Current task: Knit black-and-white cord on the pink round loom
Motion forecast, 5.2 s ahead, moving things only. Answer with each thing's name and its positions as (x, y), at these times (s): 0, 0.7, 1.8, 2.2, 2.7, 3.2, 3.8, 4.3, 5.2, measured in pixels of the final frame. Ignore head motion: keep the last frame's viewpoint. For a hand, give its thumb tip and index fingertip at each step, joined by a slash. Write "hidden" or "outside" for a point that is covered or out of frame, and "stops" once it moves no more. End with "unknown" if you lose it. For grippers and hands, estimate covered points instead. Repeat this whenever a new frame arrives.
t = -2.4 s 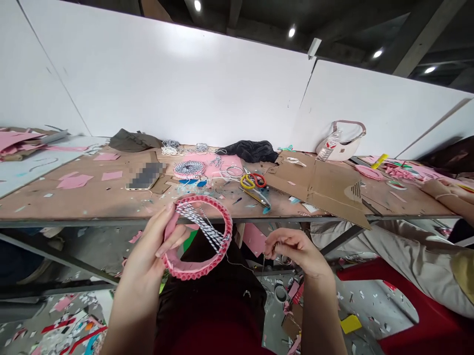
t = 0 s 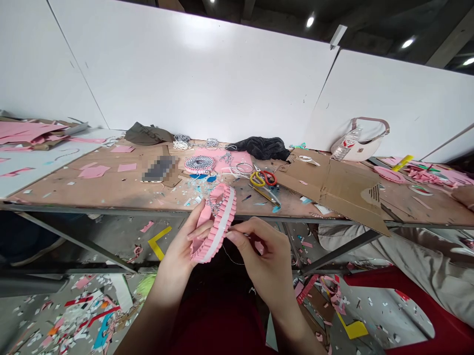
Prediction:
pink round loom: hidden (211, 220) (213, 221) (206, 220) (210, 218) (211, 208) (223, 222) (208, 215) (220, 228)
black-and-white cord: (221, 207) (211, 206) (214, 207) (207, 209) (211, 204) (213, 200) (232, 214) (216, 204) (228, 215)
right hand: (231, 232)/(225, 240) (232, 229)/(235, 229) (239, 230)/(242, 227) (243, 227)/(241, 223) (238, 221)/(238, 216) (237, 220)/(238, 212) (246, 231)/(244, 227) (234, 235)/(227, 236) (237, 243)/(228, 244)

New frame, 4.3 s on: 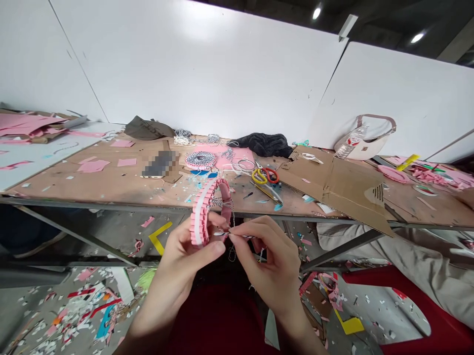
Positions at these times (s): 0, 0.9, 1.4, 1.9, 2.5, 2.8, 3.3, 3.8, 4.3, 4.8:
pink round loom: (210, 213) (222, 227) (227, 236) (224, 230) (222, 227) (222, 226) (223, 229) (228, 234) (236, 224) (235, 220)
black-and-white cord: (218, 202) (231, 214) (236, 221) (234, 220) (234, 217) (234, 216) (229, 217) (225, 219) (229, 217) (229, 213)
left hand: (223, 237)/(221, 224) (234, 237)/(228, 252) (236, 245)/(230, 244) (245, 269)/(240, 249) (245, 254)/(241, 250) (242, 253)/(238, 250) (242, 252)/(244, 252) (243, 261)/(248, 246) (229, 225)/(229, 245) (223, 217)/(228, 219)
right hand: (237, 235)/(230, 236) (240, 242)/(231, 244) (242, 239)/(234, 239) (236, 238)/(227, 238) (243, 236)/(223, 227) (248, 236)/(225, 227) (236, 234)/(232, 238) (232, 243)/(228, 223) (233, 239)/(232, 219) (236, 229)/(231, 217)

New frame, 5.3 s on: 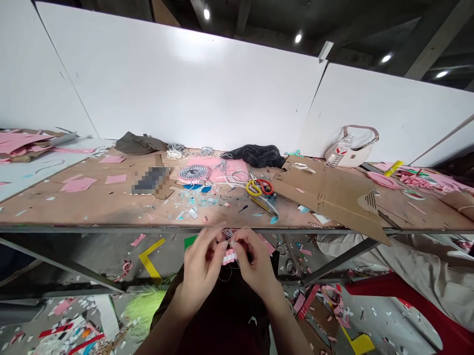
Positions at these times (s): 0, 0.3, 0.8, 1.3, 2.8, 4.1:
pink round loom: (230, 247) (230, 234) (214, 194) (207, 186) (201, 181) (224, 192)
black-and-white cord: (228, 235) (240, 228) (224, 207) (217, 221) (216, 218) (232, 226)
left hand: (217, 244)/(221, 232) (216, 245)/(233, 257) (216, 216)/(220, 211) (207, 208)/(214, 202) (205, 201)/(211, 199) (223, 213)/(220, 220)
right hand: (236, 243)/(232, 246) (247, 248)/(236, 254) (355, 261)/(368, 262) (276, 234)/(274, 223) (295, 227)/(299, 208) unknown

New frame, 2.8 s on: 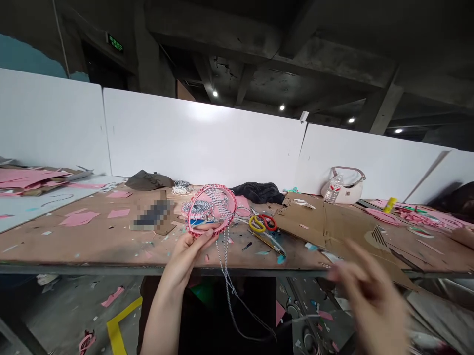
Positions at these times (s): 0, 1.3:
pink round loom: (212, 210) (233, 221)
black-and-white cord: (224, 248) (241, 259)
left hand: (215, 230)/(219, 229) (232, 243)/(228, 253)

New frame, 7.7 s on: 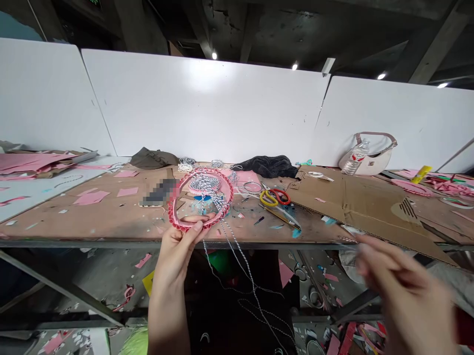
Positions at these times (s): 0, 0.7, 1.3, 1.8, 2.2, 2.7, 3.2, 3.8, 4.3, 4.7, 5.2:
pink round loom: (201, 199) (220, 207) (225, 210) (203, 201) (209, 203) (226, 207) (228, 209) (229, 209) stops
black-and-white cord: (230, 235) (237, 244) (240, 247) (222, 236) (221, 237) (236, 249) (237, 249) (236, 250) (236, 250) (234, 253) (232, 255)
left hand: (203, 221)/(203, 224) (218, 229)/(219, 231) (223, 231)/(225, 231) (203, 221)/(204, 220) (210, 224)/(211, 224) (225, 231)/(228, 229) (228, 231)/(229, 230) (227, 232)/(228, 232) (223, 228)/(227, 230) (218, 221)/(220, 226) (217, 222)/(217, 229)

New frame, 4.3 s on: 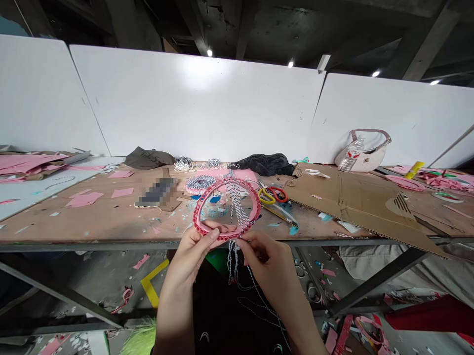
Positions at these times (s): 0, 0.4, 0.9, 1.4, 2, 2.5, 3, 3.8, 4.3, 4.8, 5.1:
pink round loom: (227, 208) (229, 210) (227, 211) (227, 212) (228, 212) (227, 212) (227, 212) (234, 211) (219, 201) (249, 212) (251, 213)
black-and-white cord: (234, 248) (232, 252) (230, 254) (230, 255) (230, 256) (230, 256) (229, 256) (238, 250) (232, 240) (256, 244) (257, 254)
left hand: (221, 227)/(224, 229) (215, 220)/(217, 225) (214, 221)/(214, 229) (213, 223)/(213, 228) (214, 224)/(215, 227) (214, 224)/(215, 227) (213, 225)/(214, 227) (223, 227)/(224, 228) (215, 219)/(213, 221) (243, 230)/(240, 231) (248, 233)/(245, 235)
right hand: (240, 241)/(238, 250) (234, 244)/(233, 253) (233, 246)/(231, 257) (233, 247)/(230, 255) (233, 248)/(230, 254) (232, 248)/(230, 254) (232, 246)/(230, 253) (240, 243)/(237, 245) unknown

